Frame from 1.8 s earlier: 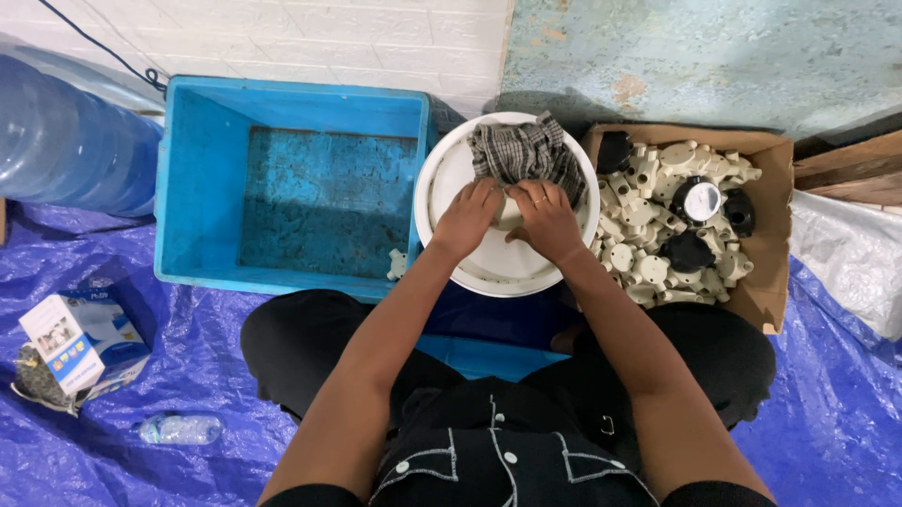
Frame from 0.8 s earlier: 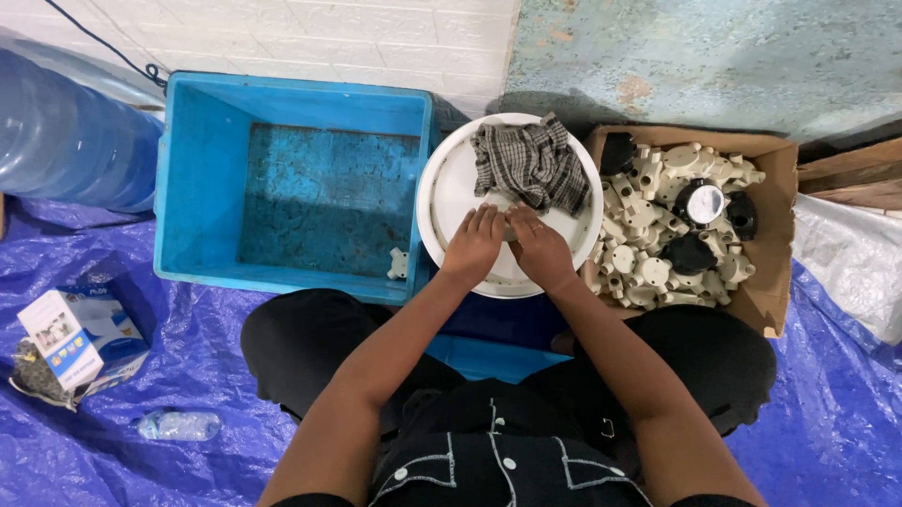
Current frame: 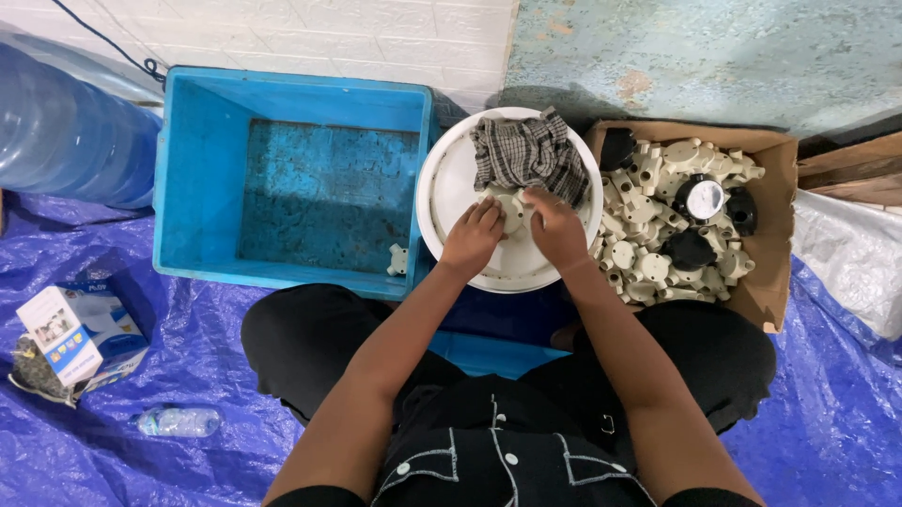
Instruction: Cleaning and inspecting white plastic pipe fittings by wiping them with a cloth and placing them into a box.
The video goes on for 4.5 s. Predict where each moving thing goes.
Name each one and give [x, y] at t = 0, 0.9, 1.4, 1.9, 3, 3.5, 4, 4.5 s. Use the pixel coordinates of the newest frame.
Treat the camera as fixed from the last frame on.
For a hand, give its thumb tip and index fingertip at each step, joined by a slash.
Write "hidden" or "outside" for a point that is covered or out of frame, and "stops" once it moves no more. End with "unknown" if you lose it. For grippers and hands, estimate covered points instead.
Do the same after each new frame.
left hand: [506, 234]/[502, 213] [505, 231]/[499, 216] [504, 226]/[499, 195] [495, 226]/[497, 196] [491, 227]/[498, 197] [494, 219]/[498, 198] [507, 228]/[495, 205] [506, 232]/[497, 200]
right hand: [535, 210]/[521, 191] [520, 213]/[511, 211] [504, 222]/[501, 198] [493, 229]/[498, 209] [494, 255]/[501, 212] [499, 228]/[507, 199] [494, 224]/[504, 197] [494, 235]/[502, 209]

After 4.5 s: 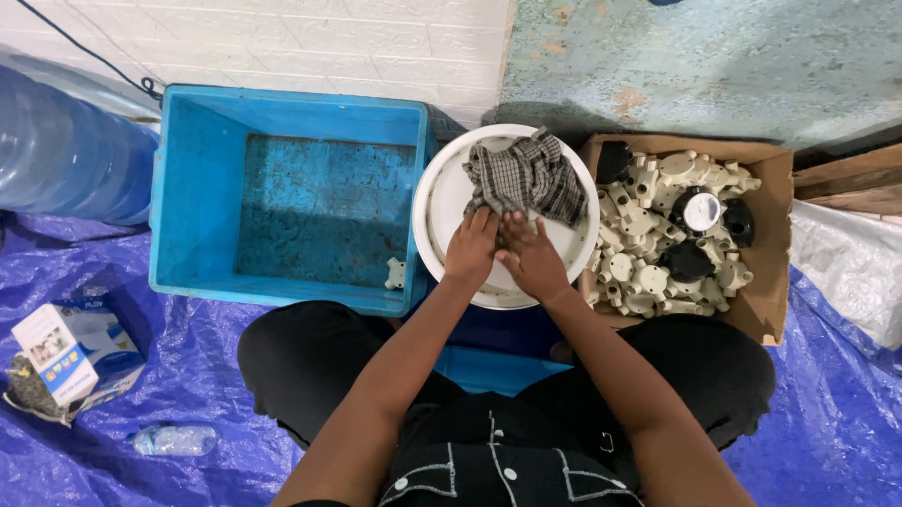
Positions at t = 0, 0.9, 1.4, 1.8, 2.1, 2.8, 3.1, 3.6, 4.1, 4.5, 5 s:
left hand: [504, 248]/[494, 216] [493, 239]/[493, 219] [500, 239]/[492, 216] [504, 240]/[491, 217] [499, 238]/[484, 220] [504, 252]/[489, 216] [499, 245]/[492, 216] [512, 240]/[498, 208] [499, 239]/[496, 210] [497, 236]/[498, 210] [492, 231]/[499, 215]
right hand: [492, 252]/[500, 225] [495, 221]/[502, 203] [492, 240]/[503, 218] [496, 237]/[511, 210] [493, 246]/[507, 217] [494, 250]/[505, 222] [497, 233]/[513, 205] [501, 236]/[516, 209] [486, 251]/[505, 219] [484, 249]/[506, 218] [488, 259]/[500, 227]

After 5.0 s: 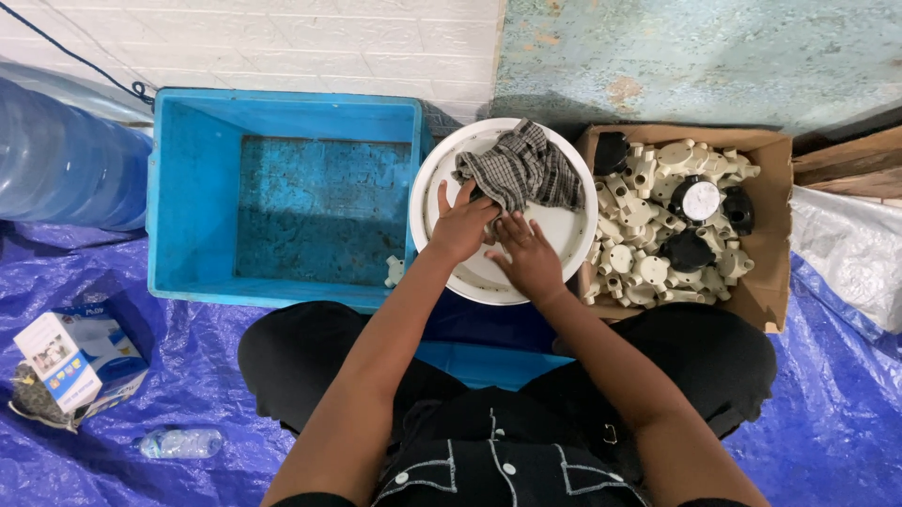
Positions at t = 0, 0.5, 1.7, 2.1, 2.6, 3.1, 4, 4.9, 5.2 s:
left hand: [488, 227]/[495, 211] [506, 237]/[500, 207] [510, 251]/[503, 208] [508, 245]/[502, 211] [501, 247]/[506, 225] [499, 247]/[509, 235] [524, 246]/[508, 231] [506, 253]/[507, 231] [496, 250]/[500, 235]
right hand: [485, 255]/[496, 222] [494, 237]/[508, 212] [503, 234]/[511, 212] [499, 248]/[508, 222] [508, 236]/[512, 209] [503, 231]/[511, 205] [504, 236]/[504, 215] [500, 224]/[497, 208] [500, 246]/[504, 223]

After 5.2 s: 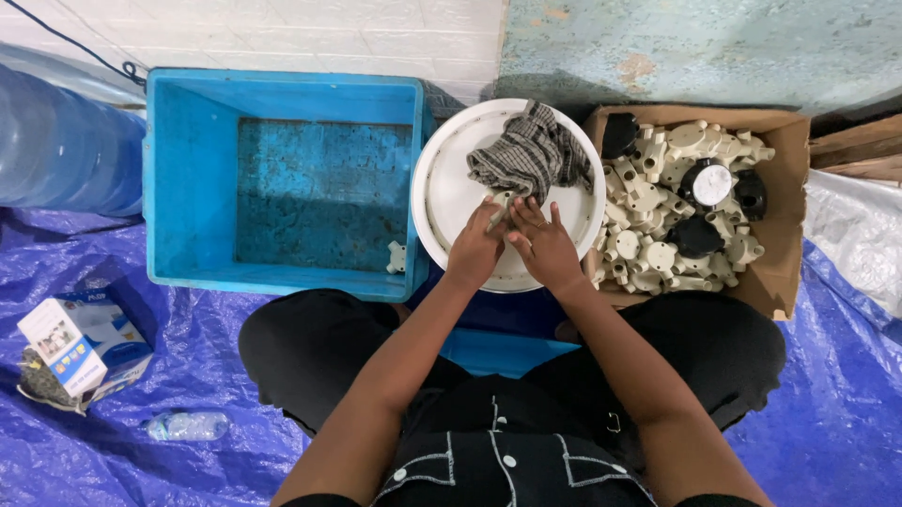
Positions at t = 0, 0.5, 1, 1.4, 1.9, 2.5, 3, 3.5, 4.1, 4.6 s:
white plastic pipe fitting: [502, 207] [500, 203] [496, 205] [499, 202] [499, 207] [495, 211] [506, 217] [504, 218] [510, 221] [509, 224]
left hand: [501, 237]/[504, 221] [501, 230]/[504, 221] [514, 242]/[502, 214] [523, 242]/[507, 209] [515, 243]/[506, 220] [510, 246]/[503, 222] [508, 241]/[503, 219] [503, 243]/[498, 220] [505, 246]/[498, 203] [503, 252]/[504, 206]
right hand: [505, 234]/[509, 210] [504, 229]/[504, 207] [498, 224]/[499, 203] [494, 215]/[491, 204] [500, 216]/[501, 207] [496, 235]/[487, 210] [513, 189]/[503, 169] [502, 195]/[500, 180] [501, 250]/[502, 189] [512, 249]/[511, 205]

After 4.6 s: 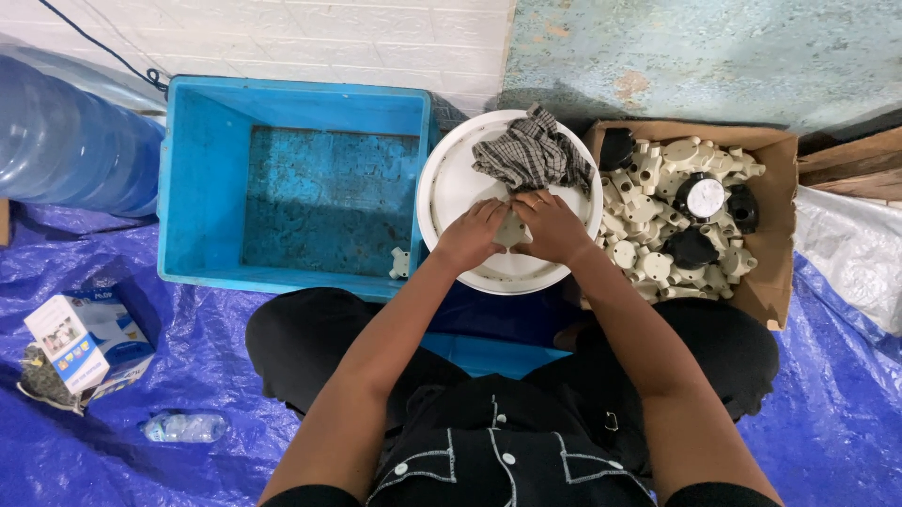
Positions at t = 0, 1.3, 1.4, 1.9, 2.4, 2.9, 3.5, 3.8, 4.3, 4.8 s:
right hand: [512, 249]/[512, 207] [509, 247]/[507, 219] [508, 247]/[505, 217] [520, 236]/[505, 217] [508, 192]/[506, 189] [510, 219]/[508, 217] [498, 255]/[502, 218] [490, 250]/[501, 216] stops

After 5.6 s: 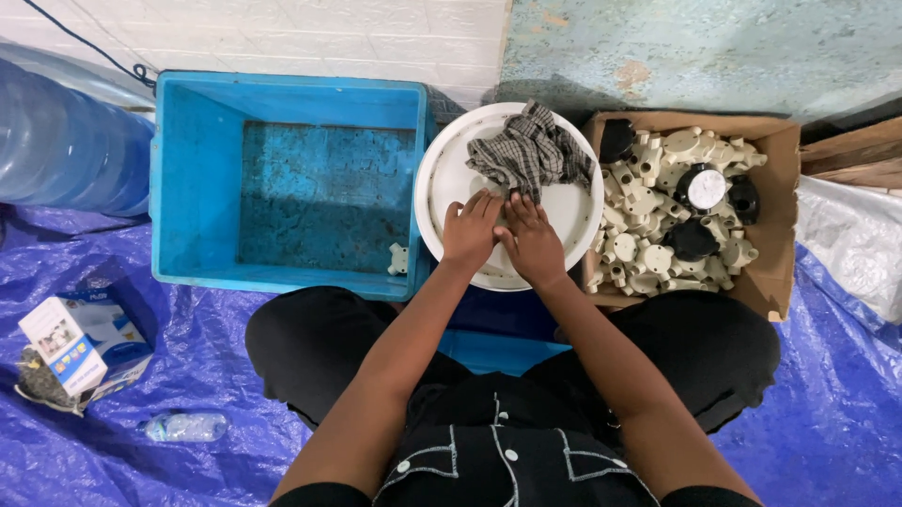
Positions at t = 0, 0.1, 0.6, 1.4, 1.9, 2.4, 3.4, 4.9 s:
left hand: [504, 229]/[499, 200] [503, 230]/[499, 201] [508, 235]/[501, 207] [505, 222]/[498, 222] [509, 226]/[500, 238] [512, 229]/[508, 220] [509, 225]/[510, 218] [516, 241]/[507, 227]
right hand: [494, 230]/[504, 203] [497, 245]/[507, 218] [498, 245]/[511, 214] [509, 210]/[518, 189] [508, 215]/[516, 194] [513, 213]/[519, 192] [519, 238]/[513, 214] [503, 250]/[510, 225]

